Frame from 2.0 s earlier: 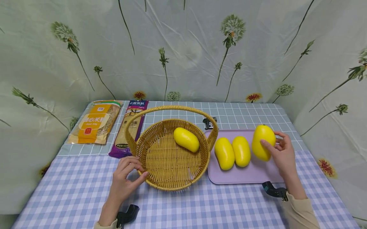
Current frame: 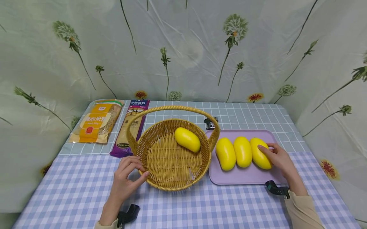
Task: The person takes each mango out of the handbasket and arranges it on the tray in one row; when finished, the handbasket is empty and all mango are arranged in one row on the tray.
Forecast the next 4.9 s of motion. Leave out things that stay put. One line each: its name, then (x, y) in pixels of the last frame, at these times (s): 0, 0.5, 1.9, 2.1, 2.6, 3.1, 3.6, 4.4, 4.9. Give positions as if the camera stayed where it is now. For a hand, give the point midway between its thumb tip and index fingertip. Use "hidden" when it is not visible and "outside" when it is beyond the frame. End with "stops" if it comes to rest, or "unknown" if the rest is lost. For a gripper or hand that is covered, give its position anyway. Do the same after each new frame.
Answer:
right hand: (264, 147) (266, 146) (230, 149) (220, 152) (193, 153) (174, 141) (172, 134) (175, 136) (177, 137)

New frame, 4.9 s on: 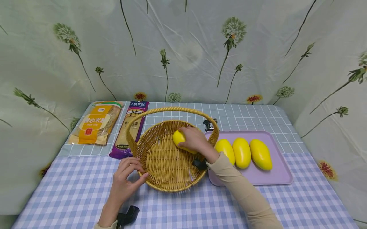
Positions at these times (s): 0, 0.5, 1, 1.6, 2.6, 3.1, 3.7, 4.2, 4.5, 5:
yellow mango: (185, 141) (184, 142) (184, 144) (183, 147) (180, 147) (178, 147) (177, 147) (184, 151) (193, 153) (218, 155)
right hand: (176, 138) (177, 139) (176, 140) (175, 143) (171, 144) (171, 142) (171, 145) (180, 151) (191, 153) (220, 154)

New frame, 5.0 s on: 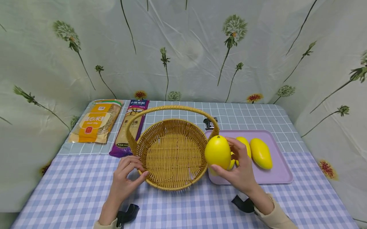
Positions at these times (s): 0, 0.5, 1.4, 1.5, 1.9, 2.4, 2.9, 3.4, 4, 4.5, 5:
yellow mango: (218, 154) (249, 147) (279, 143) (281, 143) (285, 146) (279, 149) (277, 150) stops
right hand: (220, 153) (251, 144) (283, 138) (285, 138) (288, 140) (283, 142) (279, 142) (278, 143) (276, 143) (279, 144) (281, 142)

